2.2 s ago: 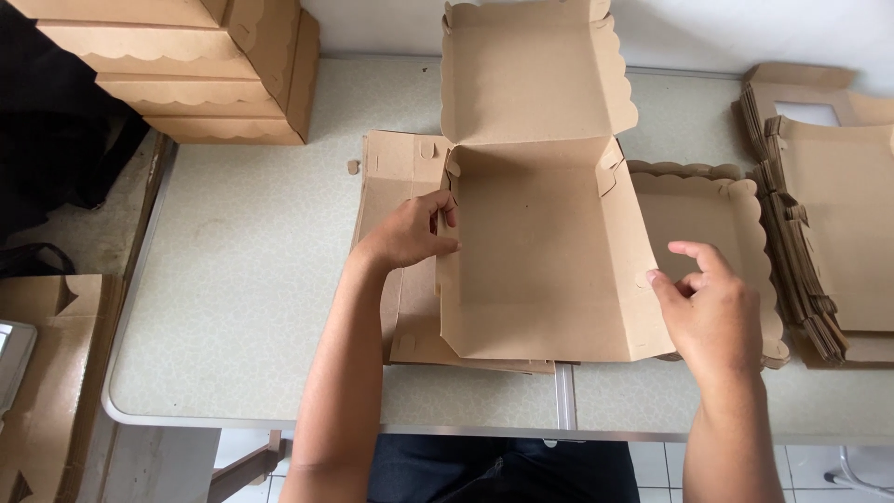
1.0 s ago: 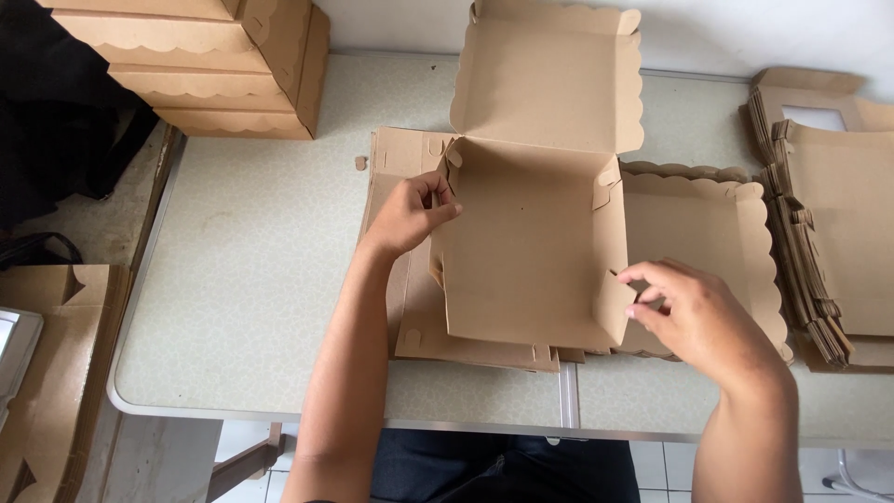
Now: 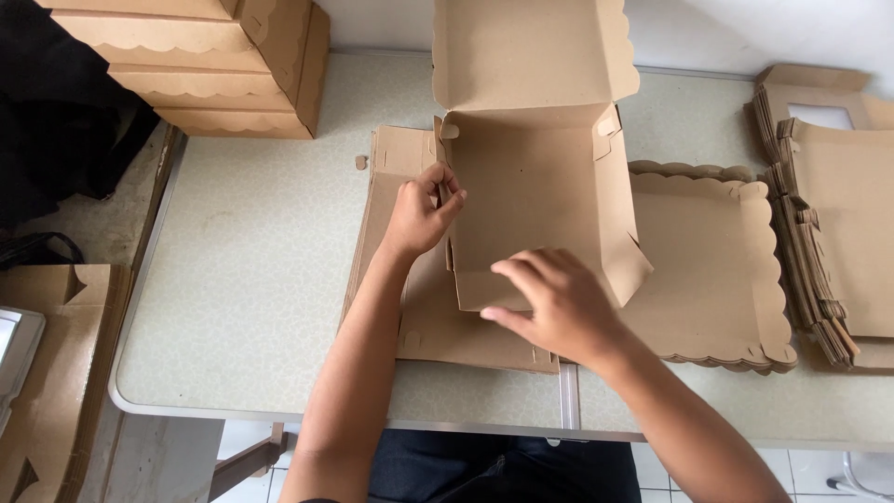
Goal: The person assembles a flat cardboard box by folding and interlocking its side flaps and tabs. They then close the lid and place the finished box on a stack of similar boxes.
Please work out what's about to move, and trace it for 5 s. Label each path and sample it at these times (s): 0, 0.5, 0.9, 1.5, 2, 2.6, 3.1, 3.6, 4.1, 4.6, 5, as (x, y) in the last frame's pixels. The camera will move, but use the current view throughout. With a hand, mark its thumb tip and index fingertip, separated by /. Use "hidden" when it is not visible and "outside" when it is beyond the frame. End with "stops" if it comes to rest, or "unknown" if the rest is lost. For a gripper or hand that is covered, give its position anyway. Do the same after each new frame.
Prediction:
left hand: (460, 196)/(456, 195) (468, 197)/(468, 187) (476, 235)/(463, 160) (460, 257)/(435, 192) (472, 263)/(457, 203) (468, 263)/(457, 215) (474, 261)/(460, 213) stops
right hand: (488, 306)/(493, 272) (458, 298)/(473, 295) (475, 253)/(489, 269) (471, 275)/(489, 289) (489, 258)/(491, 265) (485, 261)/(487, 266) (484, 257)/(488, 260) (493, 264)/(486, 257) (491, 264)/(486, 254) (488, 265)/(486, 257) (476, 274)/(489, 264)

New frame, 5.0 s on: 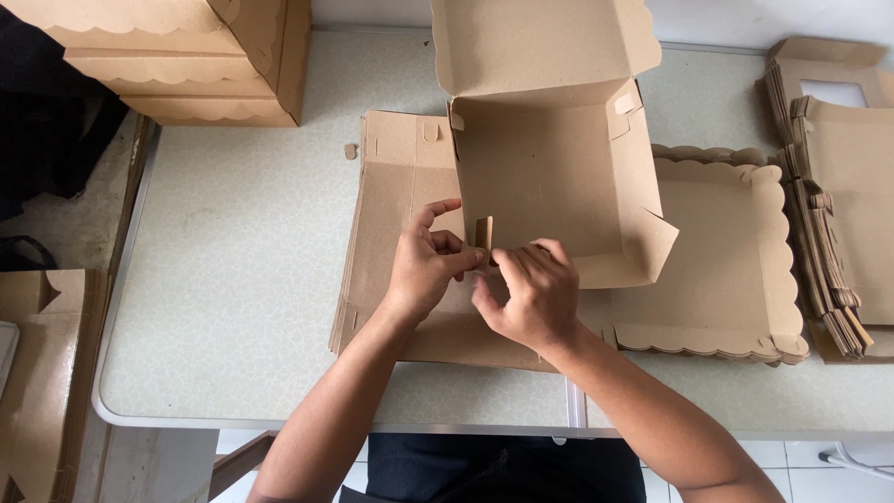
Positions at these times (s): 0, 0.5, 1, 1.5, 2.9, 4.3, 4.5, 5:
right hand: (478, 273)/(491, 262) (479, 270)/(483, 243) (477, 267)/(488, 241) (478, 266)/(488, 242) (479, 265)/(491, 248) (483, 269)/(499, 251) stops

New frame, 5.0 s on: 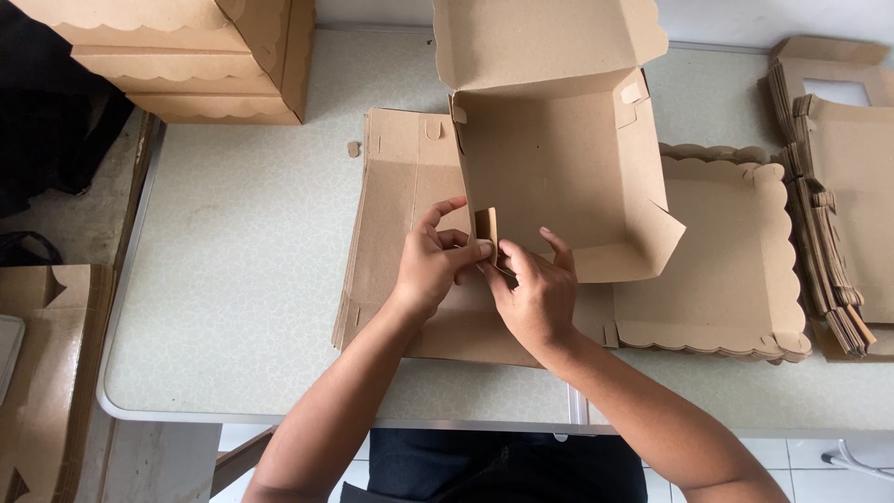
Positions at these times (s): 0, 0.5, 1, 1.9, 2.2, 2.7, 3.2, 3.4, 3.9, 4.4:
brown cardboard box with scalloped lid: (552, 131) (552, 131) (552, 130) (550, 130) (551, 132) (554, 133) (558, 138) (558, 137) (538, 136) (523, 134)
left hand: (486, 251)/(466, 204) (487, 249)/(466, 203) (485, 251)/(466, 203) (475, 250)/(467, 204) (477, 247)/(472, 206) (482, 249)/(476, 212) (471, 252)/(464, 214) (468, 260)/(459, 211) (424, 242)/(418, 188) (400, 227)/(383, 178)
right hand: (486, 264)/(500, 247) (486, 265)/(499, 246) (485, 265)/(497, 245) (485, 264)/(491, 240) (482, 267)/(488, 241) (476, 266)/(489, 253) (478, 267)/(489, 282) (472, 274)/(483, 284) (497, 260)/(504, 249) (589, 237)/(606, 211)

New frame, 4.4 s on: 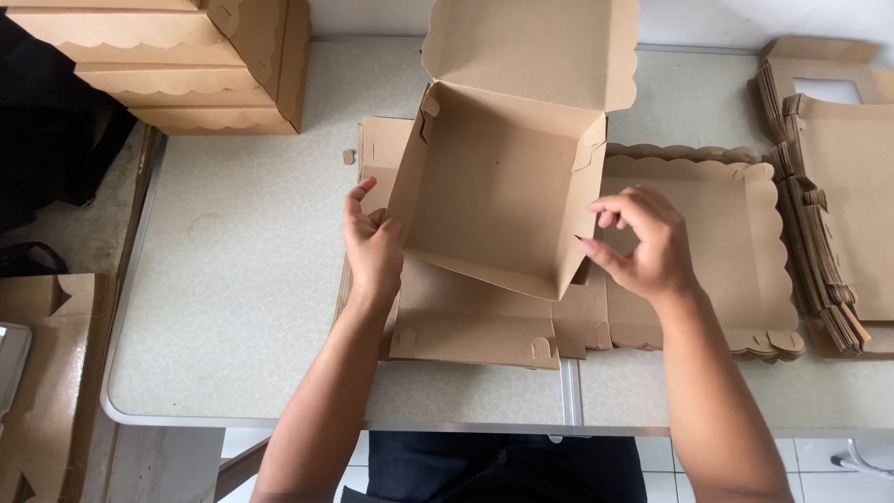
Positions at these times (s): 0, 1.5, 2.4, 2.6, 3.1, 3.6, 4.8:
brown cardboard box with scalloped lid: (511, 140) (479, 132) stops
left hand: (392, 232)/(376, 185) (497, 265)/(479, 281) (491, 255)/(490, 282) (493, 254)/(490, 281) (501, 254)/(497, 284) (504, 252)/(499, 279) (503, 271)/(507, 276)
right hand: (576, 239)/(593, 213) (513, 285)/(560, 203) (522, 264)/(534, 283) (521, 266)/(531, 281) (511, 267)/(521, 281) (509, 266)/(506, 276) (523, 268)/(534, 291)

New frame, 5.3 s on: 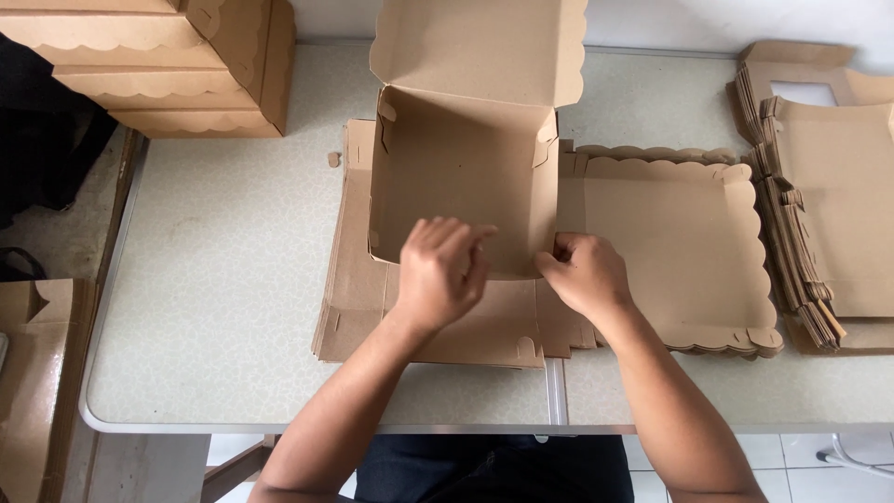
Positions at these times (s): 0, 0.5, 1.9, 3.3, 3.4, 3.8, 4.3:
brown cardboard box with scalloped lid: (468, 134) (463, 153) (475, 211) (529, 226) (522, 232) (492, 255) (497, 223)
left hand: (475, 247)/(483, 248) (363, 180)/(369, 174) (388, 214)/(379, 228) (457, 231)/(441, 190) (453, 245)/(434, 203) (548, 212)/(530, 183) (587, 194)/(582, 193)
right hand: (547, 258)/(556, 278) (568, 255)/(589, 274) (569, 206)/(573, 190) (658, 136)/(681, 105) (626, 141)/(630, 116) (561, 202)/(567, 181) (613, 184)/(618, 189)

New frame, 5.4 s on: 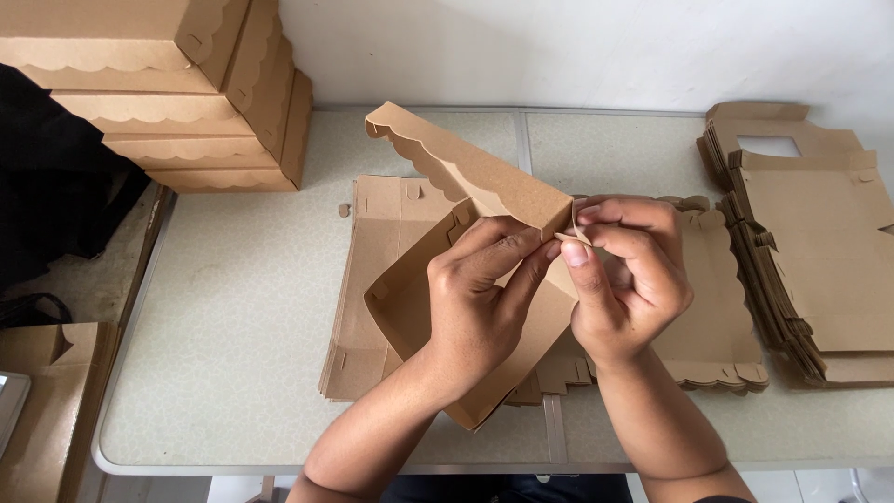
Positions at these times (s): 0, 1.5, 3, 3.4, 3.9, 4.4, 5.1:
brown cardboard box with scalloped lid: (482, 260) (487, 259) (507, 262) (528, 242) (542, 281) (548, 289) (550, 302)
left hand: (556, 241)/(553, 249) (537, 237)/(545, 246) (407, 175)/(361, 178) (421, 240)/(423, 164) (441, 195)/(455, 167) (468, 214)/(489, 154) (542, 261)/(548, 231)
right hand: (570, 242)/(576, 240) (565, 248)/(571, 240) (704, 150)/(724, 118) (774, 122)/(801, 91) (690, 128)/(707, 103) (561, 265)/(577, 188) (579, 262)/(581, 272)

